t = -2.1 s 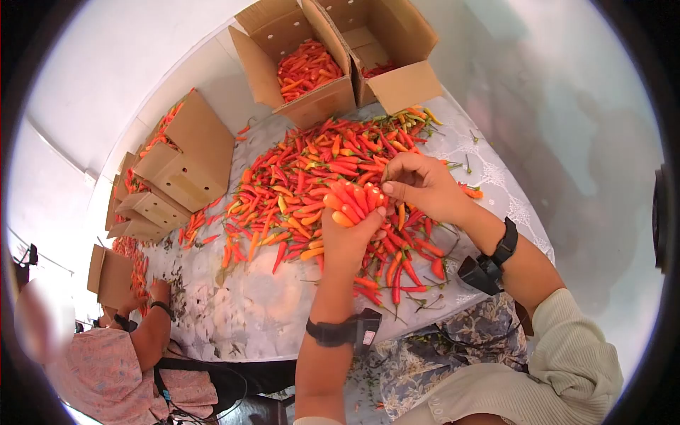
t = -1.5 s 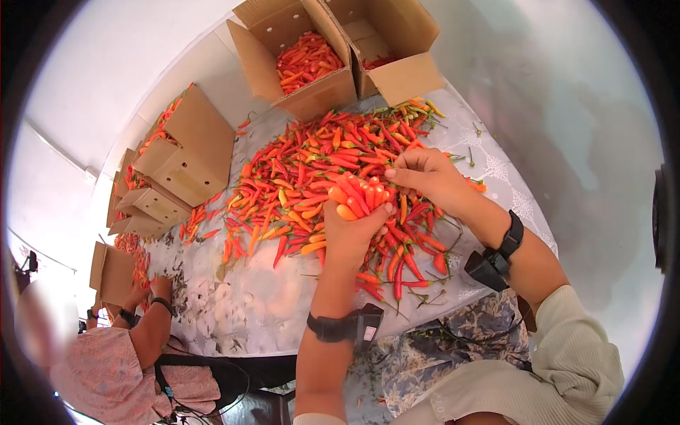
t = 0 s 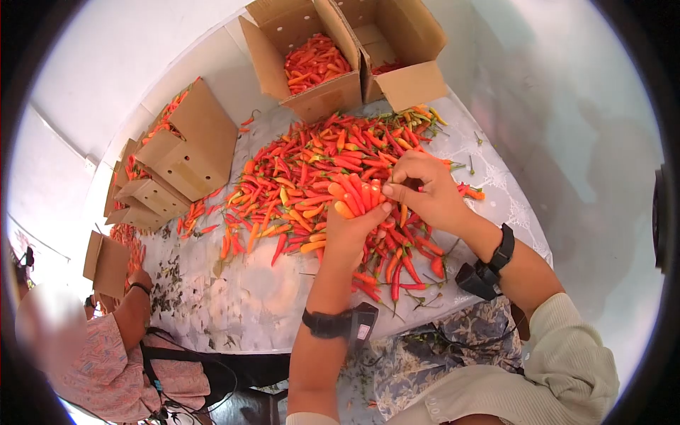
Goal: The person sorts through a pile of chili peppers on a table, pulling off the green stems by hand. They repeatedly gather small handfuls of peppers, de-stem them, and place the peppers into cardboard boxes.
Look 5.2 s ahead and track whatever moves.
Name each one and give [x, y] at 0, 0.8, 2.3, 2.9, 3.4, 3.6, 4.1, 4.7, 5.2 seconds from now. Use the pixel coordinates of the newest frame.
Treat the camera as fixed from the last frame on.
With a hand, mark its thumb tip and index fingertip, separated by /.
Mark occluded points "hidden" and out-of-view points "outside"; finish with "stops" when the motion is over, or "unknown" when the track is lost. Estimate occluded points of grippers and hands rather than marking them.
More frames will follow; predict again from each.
handful of red and orange chili peppers: [356, 195] [355, 195] [296, 23] hidden hidden hidden hidden hidden hidden
pile of chili peppers: [329, 173] [329, 173] [329, 173] [329, 173] [337, 184] [344, 181] [362, 184] [371, 193] [371, 193]
left hand: [388, 204]/[382, 197] [387, 203]/[378, 190] [309, 28]/[287, 22] [236, 172]/[232, 174] [253, 149]/[255, 156] [286, 143]/[277, 149] [341, 150]/[314, 140] [363, 247]/[322, 193] [288, 274]/[277, 262]
right hand: [387, 193]/[398, 191] [428, 141]/[426, 133] [401, 195]/[397, 188] [395, 185]/[400, 157] [376, 208]/[380, 156] [373, 222]/[374, 165] [378, 196]/[383, 159] [415, 162]/[411, 154] [389, 223]/[385, 199]

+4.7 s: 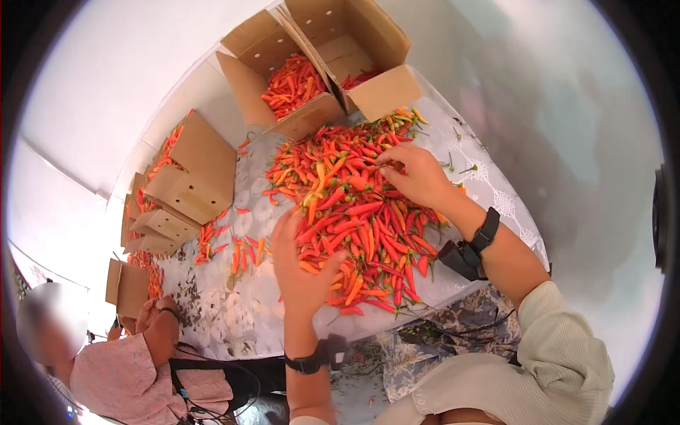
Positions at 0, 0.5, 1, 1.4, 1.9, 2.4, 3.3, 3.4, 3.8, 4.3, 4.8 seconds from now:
small bunch of red and orange chili peppers: hidden hidden hidden [334, 211] [328, 217] [338, 219] [324, 215] [310, 213] [292, 221] [297, 228] [307, 224]
left hand: [342, 255]/[301, 214] [290, 282]/[280, 273] [294, 211]/[290, 199] [331, 215]/[325, 206] [330, 213]/[323, 207] [349, 221]/[337, 209] [330, 215]/[323, 204] [315, 211]/[308, 201] [295, 212]/[297, 209] [301, 213]/[303, 218] [317, 209]/[322, 211]
right hand: [387, 171]/[383, 163] [366, 231]/[361, 209] [383, 187]/[381, 179] [351, 227]/[347, 211] [353, 216]/[347, 203] [357, 215]/[354, 209] [371, 173]/[371, 170] [397, 147]/[399, 143] [375, 198]/[374, 190] [367, 204]/[361, 190] [364, 192]/[363, 172]

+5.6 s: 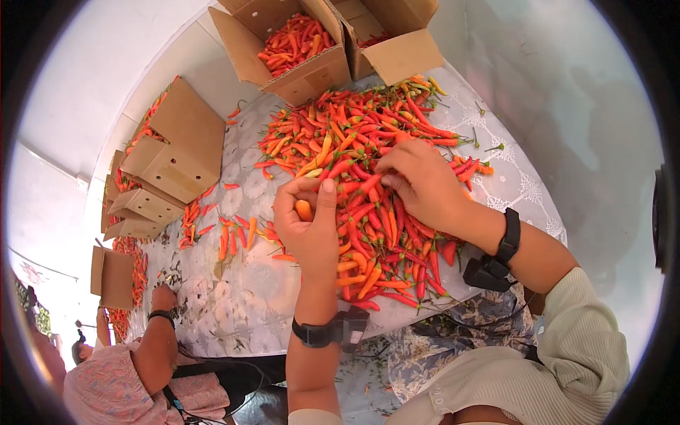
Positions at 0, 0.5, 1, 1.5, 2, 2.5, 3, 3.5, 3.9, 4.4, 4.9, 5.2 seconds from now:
small bunch of red and orange chili peppers: [304, 209] [346, 199] [357, 203] [356, 201] [294, 200] [298, 201] [319, 205] [316, 207] [314, 204] [356, 204] [363, 206] [366, 211]
left hand: [328, 181]/[316, 185] [362, 191]/[350, 180] [376, 198]/[367, 185] [373, 194]/[368, 188] [271, 185]/[286, 175] [293, 181]/[301, 182] [296, 180]/[328, 188] [290, 184]/[324, 190] [302, 180]/[324, 176] [375, 197]/[372, 185] [379, 203]/[378, 189] [383, 210]/[382, 197]
right hand: [388, 182]/[387, 168] [376, 199]/[375, 188] [385, 182]/[393, 181] [383, 168]/[388, 181] [434, 113]/[442, 91] [389, 211]/[371, 198] [381, 207]/[366, 199] [382, 209]/[364, 202] [387, 172]/[387, 160] [379, 184]/[382, 184] [381, 180]/[385, 187] [383, 186]/[390, 193]

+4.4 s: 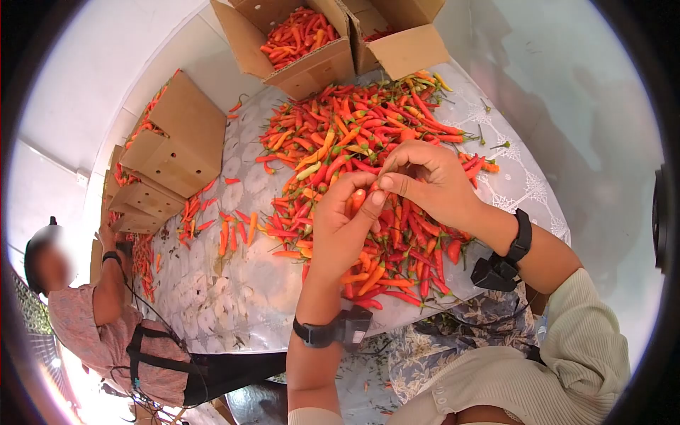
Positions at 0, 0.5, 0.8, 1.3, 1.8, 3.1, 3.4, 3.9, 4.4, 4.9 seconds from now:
small bunch of red and orange chili peppers: [361, 200] [368, 202] [371, 207] [360, 201] [361, 201] [310, 194] [340, 199] [349, 202] [356, 203] [315, 193]
left hand: [380, 193]/[378, 181] [384, 199]/[383, 185] [389, 206]/[387, 193] [377, 195]/[377, 184] [380, 193]/[381, 185] [315, 174]/[323, 184] [364, 185]/[360, 183] [376, 192]/[369, 185] [377, 190]/[372, 187] [334, 173]/[330, 173]
right hand: [385, 180]/[388, 180] [387, 175]/[391, 183] [389, 182]/[396, 189] [385, 179]/[386, 185] [390, 191]/[403, 186] [384, 199]/[388, 188] [383, 186]/[389, 179] [387, 185]/[389, 180] [392, 185]/[400, 181] [432, 113]/[436, 102]

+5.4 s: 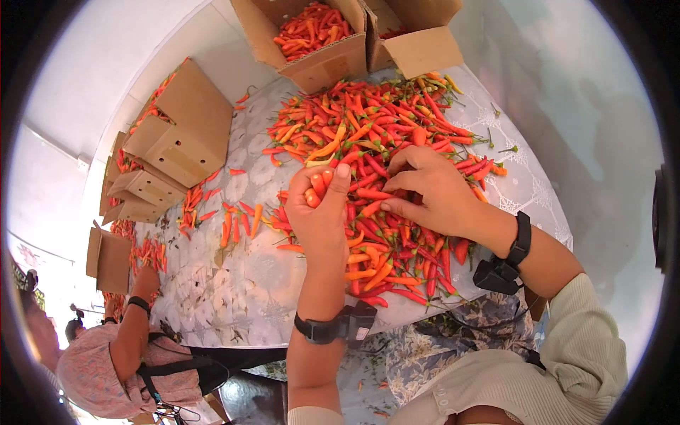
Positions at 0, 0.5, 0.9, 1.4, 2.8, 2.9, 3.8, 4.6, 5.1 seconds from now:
small bunch of red and orange chili peppers: [320, 188] [345, 187] [354, 192] [364, 199] [375, 200] [375, 199] [321, 183] [337, 186] [356, 191]
left hand: [339, 166]/[331, 175] [368, 171]/[365, 169] [376, 181]/[372, 169] [390, 197]/[389, 185] [399, 199]/[399, 188] [398, 199]/[398, 188] [330, 166]/[332, 168] [363, 174]/[355, 167] [380, 186]/[372, 171]
right hand: [397, 198]/[395, 185] [405, 187]/[405, 169] [402, 193]/[401, 179] [404, 181]/[403, 180] [403, 170]/[404, 185] [404, 168]/[405, 184] [463, 106]/[484, 78] [402, 181]/[407, 170] [402, 176]/[399, 174]

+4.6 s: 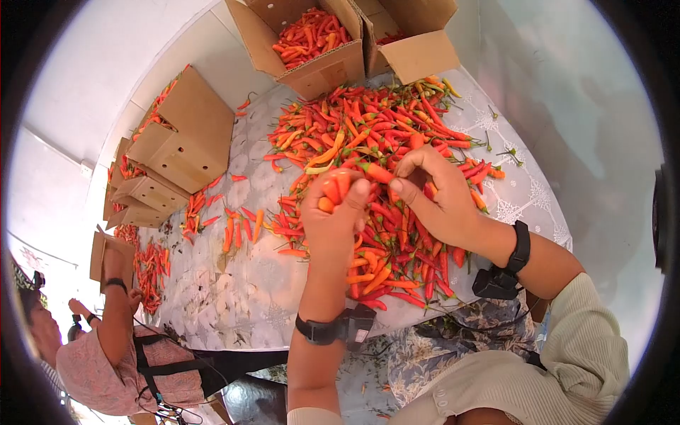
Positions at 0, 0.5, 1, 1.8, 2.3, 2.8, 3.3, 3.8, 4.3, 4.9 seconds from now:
small bunch of red and orange chili peppers: [335, 192] [353, 197] [365, 202] [369, 203] [369, 203] [371, 207] [365, 200] [351, 197] [332, 192] [360, 200]
left hand: [359, 181]/[352, 174] [376, 192]/[368, 178] [394, 204]/[385, 191] [397, 206]/[390, 192] [396, 206]/[389, 192] [398, 214]/[390, 198] [385, 199]/[384, 191] [370, 187]/[370, 181] [331, 178]/[344, 171] [384, 202]/[377, 189]
right hand: [398, 187]/[402, 176] [397, 182]/[395, 179] [397, 190]/[397, 189] [404, 194]/[410, 190] [400, 181]/[400, 189] [401, 186]/[403, 192] [397, 173]/[395, 181] [423, 141]/[427, 141] [415, 198]/[395, 196] [397, 189]/[384, 178]

